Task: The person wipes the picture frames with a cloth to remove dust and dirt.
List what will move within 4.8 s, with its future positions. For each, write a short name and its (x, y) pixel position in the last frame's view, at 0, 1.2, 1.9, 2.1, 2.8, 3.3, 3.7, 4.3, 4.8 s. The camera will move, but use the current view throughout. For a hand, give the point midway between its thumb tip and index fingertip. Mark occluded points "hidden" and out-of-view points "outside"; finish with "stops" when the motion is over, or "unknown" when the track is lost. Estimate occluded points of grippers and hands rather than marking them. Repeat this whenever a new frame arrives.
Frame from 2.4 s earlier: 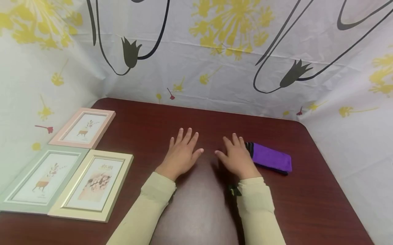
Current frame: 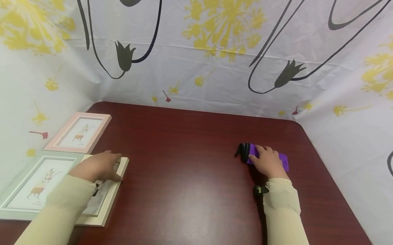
cream picture frame: (94, 191) (133, 168) (172, 156) (173, 156) (173, 155) (194, 158) stops
purple and black cloth: (263, 157) hidden (263, 157) (263, 157) (263, 157) (263, 157) (263, 157) (261, 157) (251, 157)
left hand: (124, 170) (156, 153) (191, 145) (191, 141) (160, 147) (178, 151) (181, 154) stops

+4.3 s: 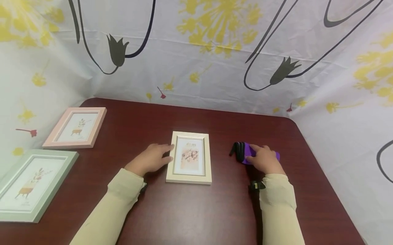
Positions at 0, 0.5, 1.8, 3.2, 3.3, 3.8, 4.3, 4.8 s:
purple and black cloth: (256, 154) (246, 155) (198, 162) (197, 170) (197, 167) (199, 149) (199, 146) (199, 164)
right hand: (251, 150) (251, 150) (202, 158) (203, 169) (203, 166) (205, 148) (205, 144) (204, 163)

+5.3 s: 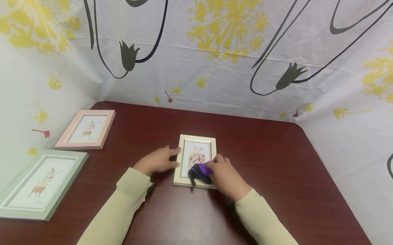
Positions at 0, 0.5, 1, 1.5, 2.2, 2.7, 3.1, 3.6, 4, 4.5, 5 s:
purple and black cloth: (204, 172) (205, 150) (205, 153) (205, 173) (206, 173) (207, 171) (207, 164) (206, 144) (203, 144) (194, 144) (197, 143)
right hand: (210, 171) (211, 148) (211, 152) (211, 173) (211, 173) (212, 171) (212, 163) (211, 143) (208, 142) (198, 141) (203, 141)

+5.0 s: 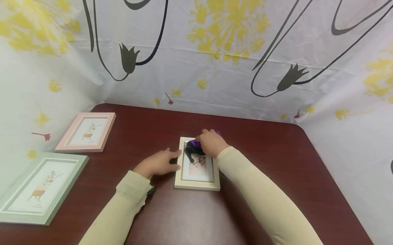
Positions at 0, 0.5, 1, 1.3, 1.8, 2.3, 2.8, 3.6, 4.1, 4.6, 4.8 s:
purple and black cloth: (198, 146) (205, 147) (193, 146) (193, 146) (207, 146) (194, 145) (197, 146) (197, 153) (196, 163) (197, 175) (198, 178)
right hand: (204, 143) (211, 144) (196, 142) (198, 143) (213, 143) (197, 143) (201, 142) (202, 153) (201, 164) (200, 176) (201, 178)

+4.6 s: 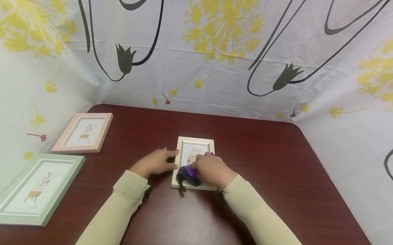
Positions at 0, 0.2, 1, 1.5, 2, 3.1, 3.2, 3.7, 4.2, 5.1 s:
purple and black cloth: (193, 174) (194, 177) (182, 186) (194, 191) (200, 189) (204, 187) (204, 187) (183, 185) (185, 185) (200, 189)
right hand: (197, 175) (198, 177) (184, 188) (197, 189) (203, 188) (204, 186) (205, 185) (181, 187) (185, 189) (202, 186)

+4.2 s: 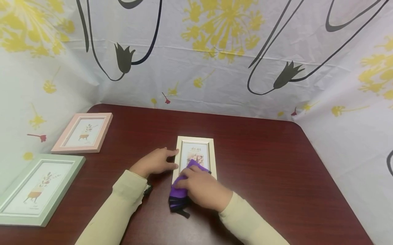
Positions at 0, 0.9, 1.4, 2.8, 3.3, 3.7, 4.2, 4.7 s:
cream picture frame: (195, 162) (195, 161) hidden hidden (195, 161) (201, 150) (216, 136) (228, 135)
purple and black cloth: (185, 185) (200, 189) (185, 186) (260, 162) stops
right hand: (185, 188) (202, 186) (184, 186) (266, 161) stops

